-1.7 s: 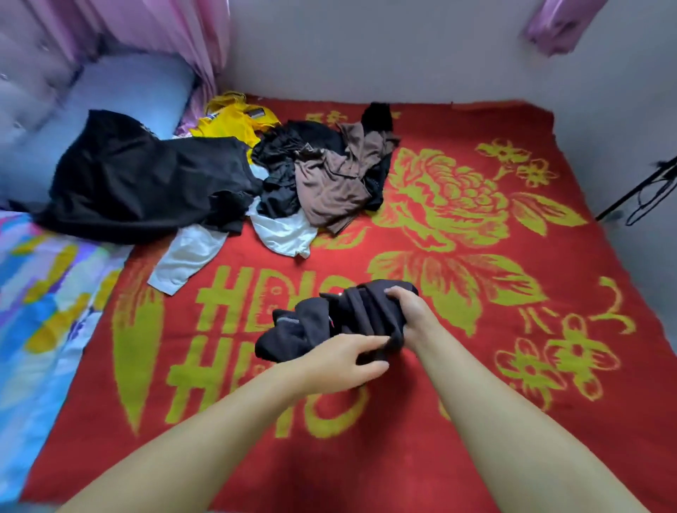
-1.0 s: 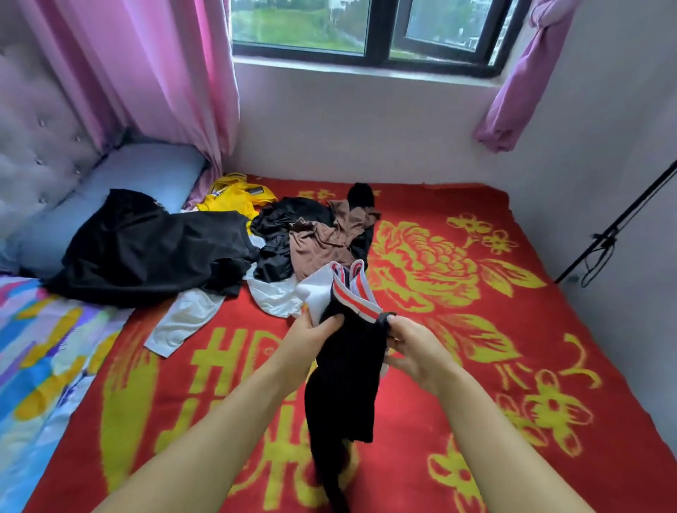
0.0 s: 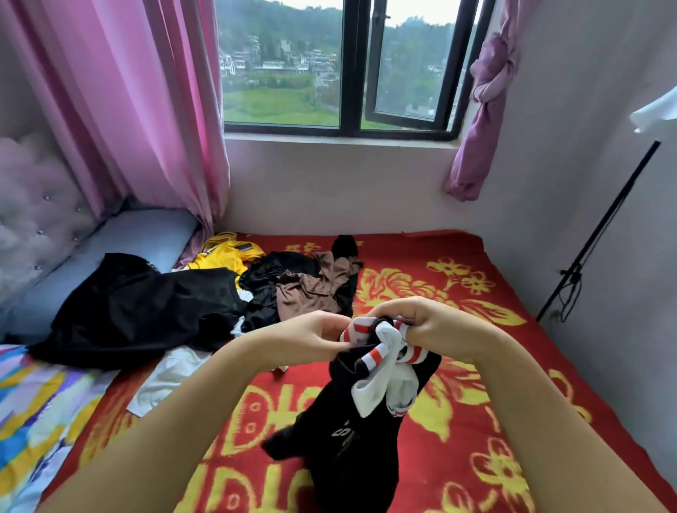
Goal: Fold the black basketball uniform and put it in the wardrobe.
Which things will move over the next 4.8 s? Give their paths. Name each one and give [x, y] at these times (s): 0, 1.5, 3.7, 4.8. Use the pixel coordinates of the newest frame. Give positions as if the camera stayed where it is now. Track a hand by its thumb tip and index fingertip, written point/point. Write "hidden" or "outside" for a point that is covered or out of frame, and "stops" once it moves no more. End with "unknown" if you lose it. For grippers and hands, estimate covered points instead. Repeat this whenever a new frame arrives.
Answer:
black basketball jersey: [365, 413] [341, 371] [243, 324] [319, 378]
left hand: [370, 341]/[368, 350] [262, 258]/[267, 269] [208, 190]/[199, 196] [312, 446]/[314, 441]
right hand: [393, 335]/[355, 330] [397, 237]/[415, 266] [294, 374]/[291, 379] [435, 380]/[422, 371]

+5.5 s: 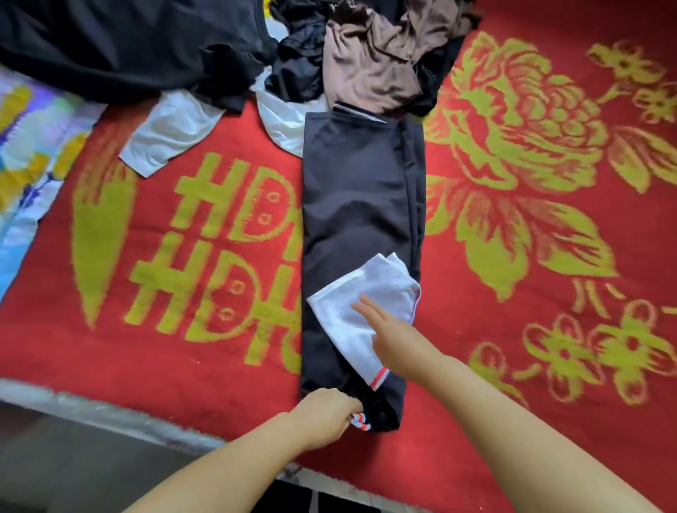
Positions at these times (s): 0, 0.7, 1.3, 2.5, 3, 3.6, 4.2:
black basketball jersey: [360, 264] [362, 279] [361, 268] [363, 275] [366, 321] [367, 294] [363, 309]
left hand: [343, 411]/[344, 414] [363, 287]/[349, 283] [334, 312]/[308, 287] [318, 372]/[350, 330] [297, 383]/[317, 397] [353, 371]/[356, 317] [309, 341]/[329, 354]
right hand: [381, 337]/[352, 303] [404, 314]/[393, 316] [375, 319]/[393, 295] [395, 380]/[377, 334] [405, 394]/[377, 387] [368, 363]/[372, 316] [402, 345]/[373, 345]

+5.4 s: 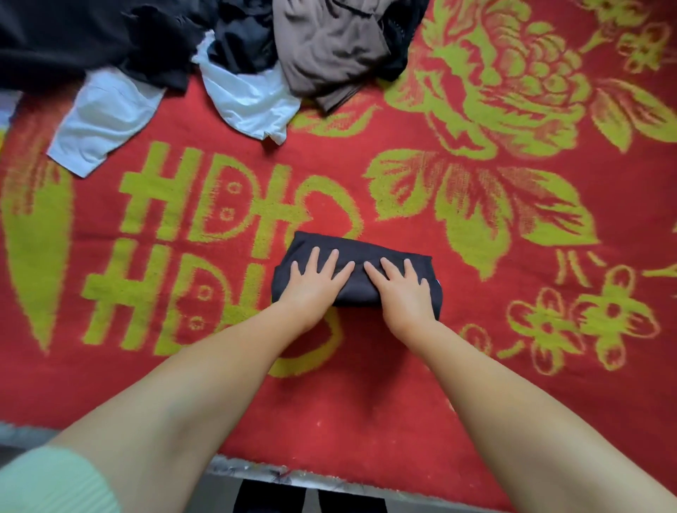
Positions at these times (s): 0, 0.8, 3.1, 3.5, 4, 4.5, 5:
black basketball jersey: [357, 275] hidden outside outside outside outside hidden
left hand: [311, 292]/[347, 255] outside outside outside outside outside outside
right hand: [391, 298]/[370, 256] outside outside outside outside outside outside

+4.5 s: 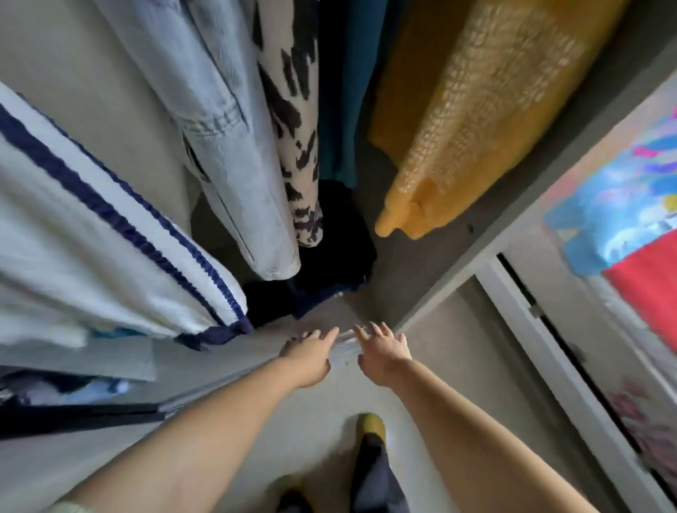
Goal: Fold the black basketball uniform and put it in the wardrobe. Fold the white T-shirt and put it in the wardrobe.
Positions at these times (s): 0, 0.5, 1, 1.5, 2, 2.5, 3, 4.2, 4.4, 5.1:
left hand: [325, 357]/[334, 323] [479, 398]/[501, 349] outside outside outside outside outside outside outside outside
right hand: [366, 351]/[356, 320] [562, 445]/[544, 384] outside outside outside outside outside outside outside outside

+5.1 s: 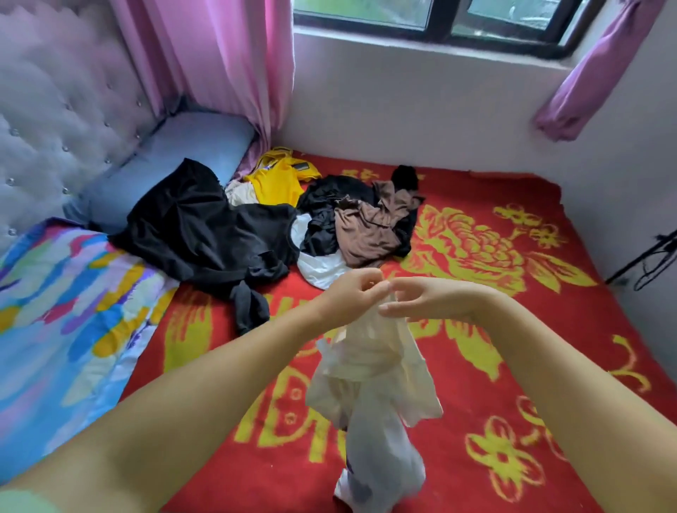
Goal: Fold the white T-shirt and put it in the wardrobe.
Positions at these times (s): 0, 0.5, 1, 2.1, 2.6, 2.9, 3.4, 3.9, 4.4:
white T-shirt with black print: [374, 386] [345, 324] [319, 249] [320, 261] [325, 279] [309, 274] [299, 256] [262, 257] [223, 277]
left hand: [386, 283]/[378, 297] [276, 250]/[279, 256] [238, 156]/[260, 154] [194, 161]/[254, 164] [218, 201]/[236, 201] [233, 179]/[224, 205] [169, 137]/[183, 142] [199, 141]/[190, 125] [226, 144]/[204, 127]
right hand: [376, 311]/[370, 308] [445, 246]/[435, 241] [438, 182]/[413, 174] [402, 123]/[390, 132] [444, 110]/[429, 122] [410, 116]/[411, 138] [412, 105]/[400, 116] [237, 73]/[218, 78] [240, 127]/[247, 145]

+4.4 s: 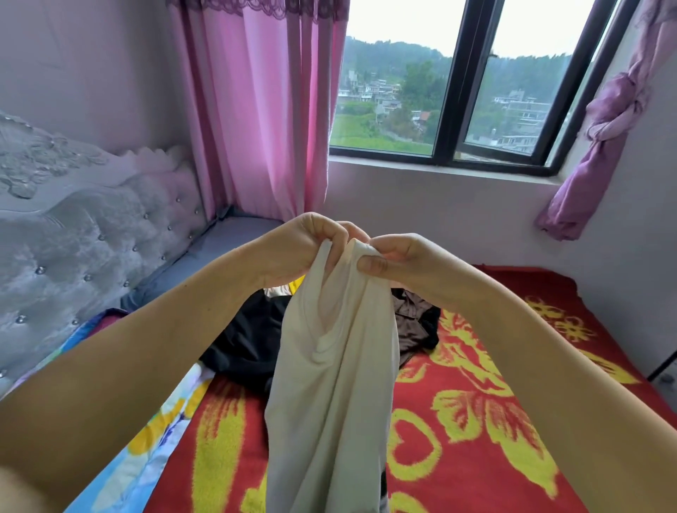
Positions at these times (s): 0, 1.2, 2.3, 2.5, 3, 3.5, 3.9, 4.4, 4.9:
white T-shirt with black print: [334, 376] [356, 359] [311, 354] [301, 356] [289, 352] [289, 337] [323, 340] [398, 310] [404, 285]
left hand: [338, 275]/[341, 271] [388, 241]/[389, 244] [264, 184]/[266, 205] [315, 202]/[306, 222] [292, 212]/[295, 237] [277, 187]/[280, 204] [281, 229]/[283, 235] [333, 226]/[355, 220] [372, 156]/[394, 154]
right hand: [354, 267]/[351, 275] [394, 242]/[390, 233] [372, 330]/[361, 325] [310, 356]/[298, 335] [308, 394]/[298, 391] [324, 374]/[316, 376] [429, 305]/[425, 316] [499, 331]/[499, 339] [515, 279]/[509, 281]

